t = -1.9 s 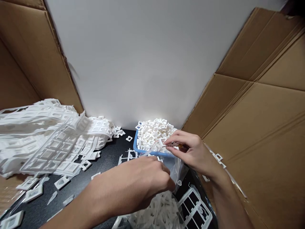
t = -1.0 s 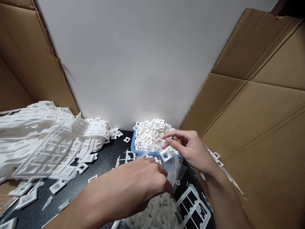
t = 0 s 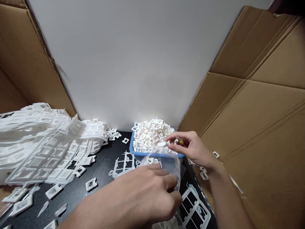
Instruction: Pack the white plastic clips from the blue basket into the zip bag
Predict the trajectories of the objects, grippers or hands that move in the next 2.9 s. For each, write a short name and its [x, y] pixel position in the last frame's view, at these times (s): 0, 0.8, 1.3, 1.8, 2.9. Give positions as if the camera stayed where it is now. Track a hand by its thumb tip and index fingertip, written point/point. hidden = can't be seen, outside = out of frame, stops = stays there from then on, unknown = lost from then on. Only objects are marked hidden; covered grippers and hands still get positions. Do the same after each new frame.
craft knife with yellow and grey handle: [181, 142] [179, 137] [178, 134] [178, 132] [185, 145]
white plastic clip: hidden [168, 134] [166, 143] hidden hidden
white plastic clip: hidden hidden hidden [172, 133] [164, 148]
left hand: [165, 201]/[166, 210] [172, 215]/[166, 218] [171, 207]/[165, 213] [174, 210]/[166, 213] [171, 203]/[165, 207]
right hand: [167, 144]/[165, 141] [167, 135]/[167, 136] [168, 140]/[166, 144] [172, 134]/[171, 133] [168, 155]/[169, 153]

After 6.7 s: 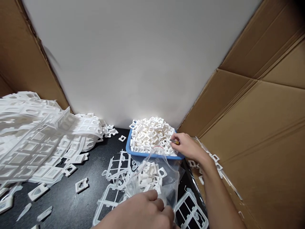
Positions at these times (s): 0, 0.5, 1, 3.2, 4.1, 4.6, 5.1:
craft knife with yellow and grey handle: [176, 141] [179, 140] [182, 154] [174, 147] [177, 144] [179, 142] [178, 140]
white plastic clip: hidden [169, 139] [159, 157] hidden hidden hidden hidden
white plastic clip: hidden hidden hidden [167, 150] [172, 156] hidden hidden
right hand: [172, 144]/[173, 145] [169, 139]/[170, 148] [167, 166]/[166, 169] [169, 153]/[170, 154] [174, 148]/[173, 153] [172, 144]/[171, 145] [171, 143]/[172, 144]

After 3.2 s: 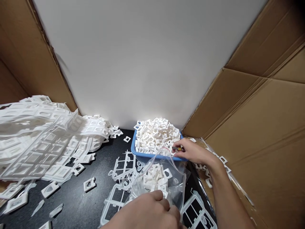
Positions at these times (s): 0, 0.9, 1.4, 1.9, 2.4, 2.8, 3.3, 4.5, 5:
craft knife with yellow and grey handle: [180, 148] [183, 144] [185, 143] [183, 141] [196, 144] [190, 137] [186, 147] [183, 144] [175, 144]
white plastic clip: [173, 151] [178, 157] hidden hidden hidden hidden hidden hidden hidden
white plastic clip: hidden hidden hidden [177, 141] [188, 149] hidden hidden hidden hidden
left hand: [180, 228]/outside outside [180, 228]/outside outside outside outside outside [175, 228]/outside [172, 228]/outside
right hand: [174, 154]/[175, 155] [181, 149]/[179, 154] [177, 145]/[176, 146] [176, 144]/[177, 145] [189, 153]/[181, 145] [181, 138]/[181, 139] [183, 150]/[178, 150] [177, 146]/[173, 144] [173, 147]/[175, 148]

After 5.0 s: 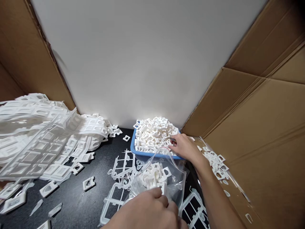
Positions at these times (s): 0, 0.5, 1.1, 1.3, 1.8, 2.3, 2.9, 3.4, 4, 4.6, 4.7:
craft knife with yellow and grey handle: [174, 142] [193, 139] [186, 153] [192, 153] [195, 155] [199, 155] [182, 142] [177, 140] hidden hidden hidden
clear zip bag: [159, 177] [160, 176] [159, 181] [159, 181] [159, 181] [159, 181] [164, 177] [164, 175] [163, 174] [158, 178] [158, 178]
white plastic clip: hidden [178, 132] [163, 141] [168, 140] [168, 139] [168, 145] hidden hidden hidden hidden hidden
joined pair of white plastic clips: hidden hidden hidden hidden hidden hidden hidden hidden [203, 123] [199, 134] [195, 137]
left hand: [172, 226]/outside [171, 226]/[169, 226] [172, 142]/[175, 135] [172, 143]/[176, 137] [172, 144]/[171, 138] [169, 144]/[170, 138] [165, 182]/[162, 185] [151, 204]/[158, 209] [144, 196]/[155, 207] [169, 153]/[168, 150] [173, 152]/[173, 132]
right hand: [173, 146]/[174, 147] [182, 137]/[179, 137] [172, 148]/[164, 147] [172, 147]/[165, 133] [172, 154]/[170, 127] [175, 157]/[171, 135] [176, 144]/[173, 141] [175, 144]/[170, 141] [205, 125]/[199, 125] [201, 133]/[190, 133] [196, 135]/[185, 136]

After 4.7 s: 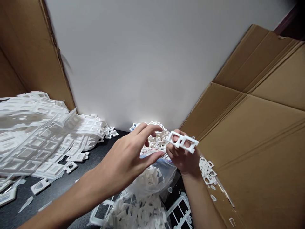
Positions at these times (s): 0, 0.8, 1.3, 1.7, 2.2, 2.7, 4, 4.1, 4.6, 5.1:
craft knife with yellow and grey handle: hidden hidden hidden [178, 150] [180, 154] [164, 142] hidden hidden hidden hidden
joined pair of white plastic clips: [183, 141] [162, 142] [162, 144] [159, 151] hidden hidden hidden hidden hidden hidden
white plastic clip: hidden hidden hidden hidden hidden hidden hidden hidden [175, 134] [156, 141]
left hand: [163, 153]/[164, 135] [160, 146]/[161, 135] [160, 148]/[165, 137] [154, 150]/[159, 133] [144, 142]/[141, 142] [135, 139]/[137, 127] [140, 140]/[141, 137] [141, 141]/[141, 137] [142, 136]/[144, 137] [155, 142]/[158, 136]
right hand: [183, 139]/[175, 140] [166, 142]/[158, 144] [170, 144]/[159, 138] [160, 153]/[155, 150] [163, 151]/[161, 152] [157, 138]/[158, 124] [164, 138]/[166, 128] [165, 139]/[166, 129] [171, 133]/[171, 133] [158, 142]/[159, 140]

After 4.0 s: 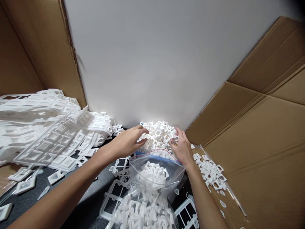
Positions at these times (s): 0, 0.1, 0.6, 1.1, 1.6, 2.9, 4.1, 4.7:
craft knife with yellow and grey handle: hidden hidden hidden hidden [188, 142] [191, 145] [183, 149] [176, 153]
white plastic clip: hidden hidden [183, 135] [166, 141] [175, 142] [177, 145] [171, 148] [169, 154]
white plastic clip: hidden hidden hidden hidden [162, 137] [165, 144] [160, 154] [153, 153]
left hand: [149, 139]/[149, 136] [149, 140]/[149, 136] [150, 136]/[152, 136] [166, 142]/[168, 136] [163, 138]/[164, 136] [164, 144]/[159, 150] [166, 153]/[158, 157] [161, 161]/[155, 161]
right hand: [172, 139]/[174, 128] [173, 139]/[174, 129] [179, 134]/[180, 134] [168, 142]/[169, 140] [173, 141]/[173, 142] [170, 150]/[170, 141] [167, 155]/[165, 139] [167, 160]/[160, 145]

